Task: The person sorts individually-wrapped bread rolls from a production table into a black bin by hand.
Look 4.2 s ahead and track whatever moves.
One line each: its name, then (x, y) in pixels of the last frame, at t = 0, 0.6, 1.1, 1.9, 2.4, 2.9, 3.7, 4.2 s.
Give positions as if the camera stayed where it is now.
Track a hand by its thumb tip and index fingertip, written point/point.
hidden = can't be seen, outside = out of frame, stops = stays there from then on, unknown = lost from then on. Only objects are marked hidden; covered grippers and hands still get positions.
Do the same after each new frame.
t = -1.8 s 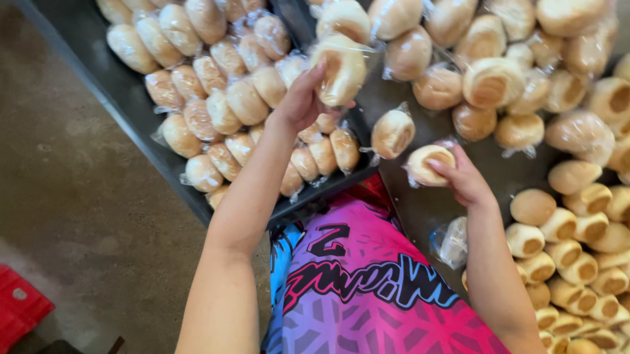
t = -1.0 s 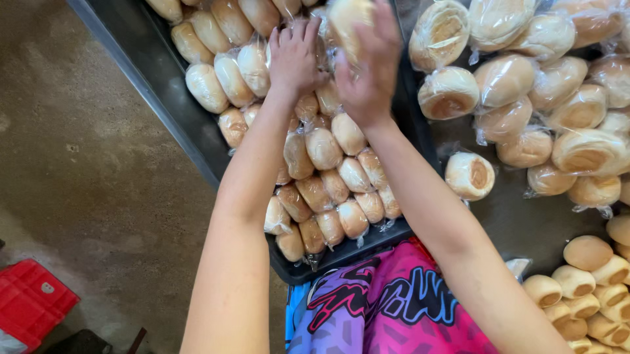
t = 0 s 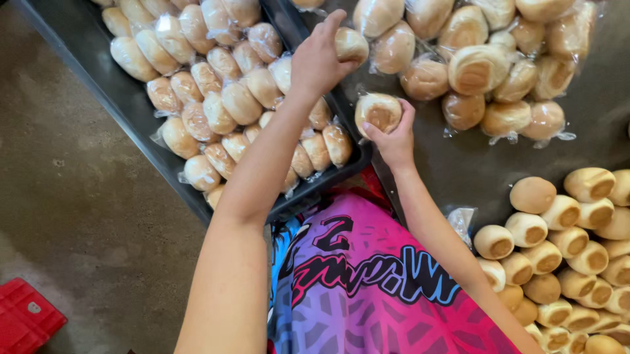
wrapped roll with brown base: (378, 113) (406, 131) (397, 115) (127, 7) (129, 8) (108, 9) stops
wrapped pale round roll: (349, 46) (381, 117) (371, 103) hidden hidden (81, 21) stops
wrapped large oval roll: (477, 70) (477, 70) (484, 78) outside (159, 4) outside stops
wrapped oval bread roll: outside outside outside outside outside (338, 9) (354, 48) (343, 57)
wrapped pale oval roll: outside outside outside outside outside outside (398, 57) (388, 71)
wrapped browned oval roll: hidden hidden hidden hidden (455, 66) (455, 66) (455, 66) (432, 67)
left hand: (358, 63)/(341, 16) (410, 153)/(408, 114) (399, 124)/(388, 91) outside (136, 1)/(121, 2) (208, 33)/outside (364, 66)/(346, 22) (388, 98)/(383, 53)
right hand: (369, 125)/(399, 102) (431, 120)/(439, 108) (477, 81)/(521, 63) outside (163, 1)/outside outside (389, 82)/(408, 60) (429, 91)/(430, 57)

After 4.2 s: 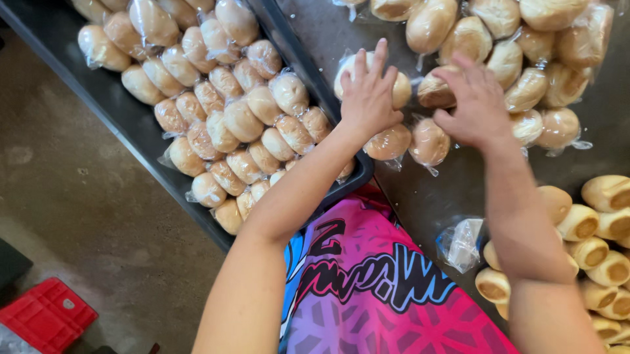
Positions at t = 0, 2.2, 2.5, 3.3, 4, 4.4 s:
wrapped oval bread roll: (349, 77) (169, 12) stops
wrapped pale oval roll: (396, 88) outside stops
wrapped browned oval roll: (438, 88) outside stops
wrapped pale bread roll: hidden outside (341, 59) (373, 79) (369, 71) (319, 67)
wrapped golden oval roll: hidden hidden (443, 25) (394, 89) (410, 87) (357, 62)
wrapped golden bread roll: (429, 142) (429, 142) (429, 142) (429, 142) (422, 145) (437, 156)
left hand: (396, 115)/(390, 71) (176, 33)/(138, 19) (350, 112)/(333, 63) (371, 96)/(370, 48) (404, 117)/(400, 79) (362, 85)/(346, 51)
right hand: (437, 109)/(438, 76) outside (362, 57)/(368, 19) (410, 75)/(405, 67) (415, 161)/(432, 132) (464, 155)/(442, 137)

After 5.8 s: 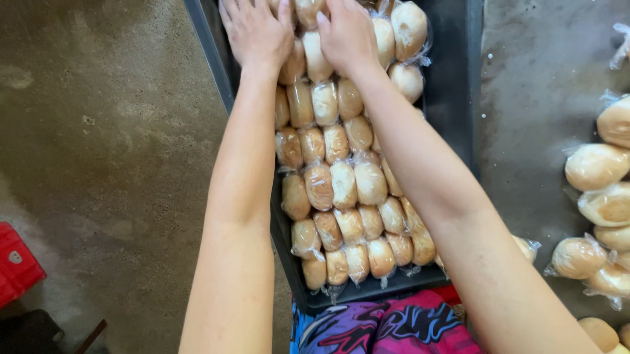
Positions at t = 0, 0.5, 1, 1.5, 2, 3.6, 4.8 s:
wrapped golden bread roll: (310, 12) hidden hidden hidden (437, 68) hidden hidden
wrapped small brown roll: (524, 250) (524, 250) (520, 241) (544, 232) (534, 231) hidden hidden
wrapped round golden roll: (578, 258) (578, 258) (562, 257) (551, 251) (542, 248) (440, 27) hidden
wrapped cream-colored roll: (610, 279) (610, 279) (610, 279) (610, 279) (610, 279) (560, 277) hidden
right hand: (321, 17)/(327, 3) (533, 228)/(545, 220) (538, 244)/(581, 238) (546, 257)/(543, 234) (533, 249)/(536, 232) (578, 284)/(558, 259) (570, 157)/(606, 138)

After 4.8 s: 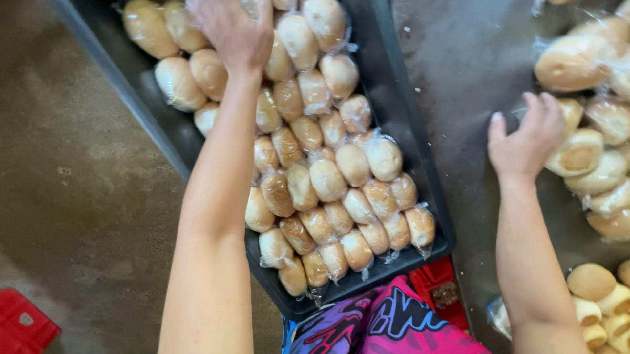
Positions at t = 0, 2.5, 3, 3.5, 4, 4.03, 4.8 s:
wrapped large golden roll: (571, 64) (503, 42) (214, 24) hidden hidden hidden hidden
wrapped tan bread roll: (610, 222) (610, 222) (610, 222) (610, 222) (610, 222) (610, 222) (575, 197)
right hand: (511, 120)/(540, 95) (535, 71)/(527, 47) (242, 70)/(245, 51) (447, 223)/(449, 207) (560, 333)/(559, 314) (566, 337)/(565, 319) (559, 195)/(588, 189)

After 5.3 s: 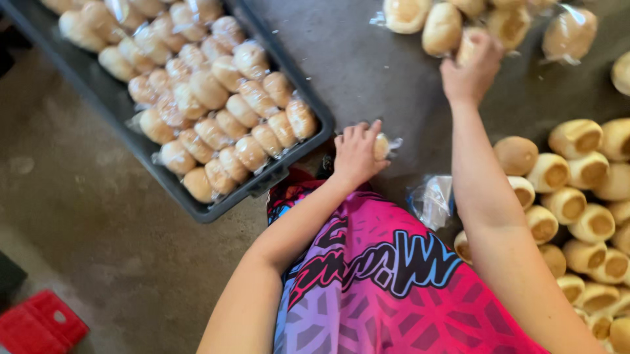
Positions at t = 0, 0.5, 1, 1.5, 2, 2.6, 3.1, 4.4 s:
wrapped tan bread roll: (379, 147) (264, 144) hidden hidden hidden (119, 89) stops
wrapped roll with brown base: (472, 47) (344, 86) (149, 34) (165, 74) (156, 72) (158, 63) stops
wrapped oval tan roll: (442, 29) (442, 29) (442, 29) (442, 29) (442, 29) (442, 29) (401, 54) (186, 16)
wrapped pale roll with golden base: (406, 12) (406, 12) (406, 12) (406, 12) (406, 12) (346, 34) (361, 37) (173, 18)
wrapped golden bread roll: (508, 25) (508, 25) (508, 25) (508, 25) (508, 25) (508, 25) (508, 25) (272, 28)
left hand: (384, 161)/(374, 120) (255, 145)/(256, 118) (147, 74)/(115, 51) (176, 105)/(144, 58) (174, 91)/(143, 52) (348, 83)/(366, 42) (358, 52)/(353, 11) (188, 12)/(182, 15)
right hand: (451, 61)/(477, 36) (353, 90)/(372, 60) (171, 52)/(163, 21) (175, 72)/(174, 59) (311, 23)/(310, 1) (369, 58)/(379, 38) (411, 53)/(422, 41) (279, 31)/outside

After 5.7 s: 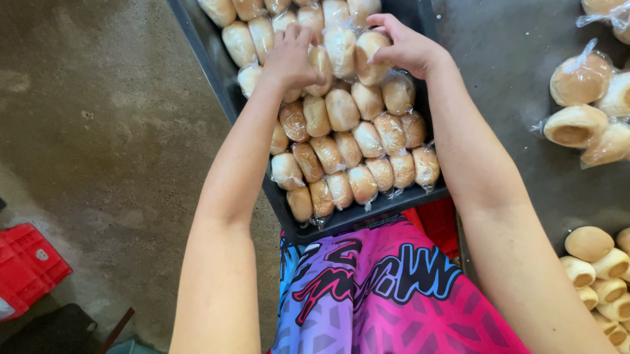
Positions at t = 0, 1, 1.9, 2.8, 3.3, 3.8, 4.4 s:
wrapped roll with brown base: (282, 53) (282, 53) hidden (294, 63) (318, 75) stops
wrapped round brown roll: (581, 79) hidden (390, 48) (398, 44) stops
wrapped oval roll with brown base: (575, 126) (575, 126) (575, 126) (575, 126) (525, 160) (560, 138) (532, 117)
wrapped golden round roll: (608, 145) (608, 145) (608, 145) (608, 145) (608, 145) (569, 153) (563, 148)
left hand: (325, 82)/(317, 38) (369, 68)/(369, 22) (320, 59)/(307, 40) (301, 63)/(282, 45) (484, 166)/(529, 140) (496, 149)/(525, 116) (499, 159)/(520, 123)

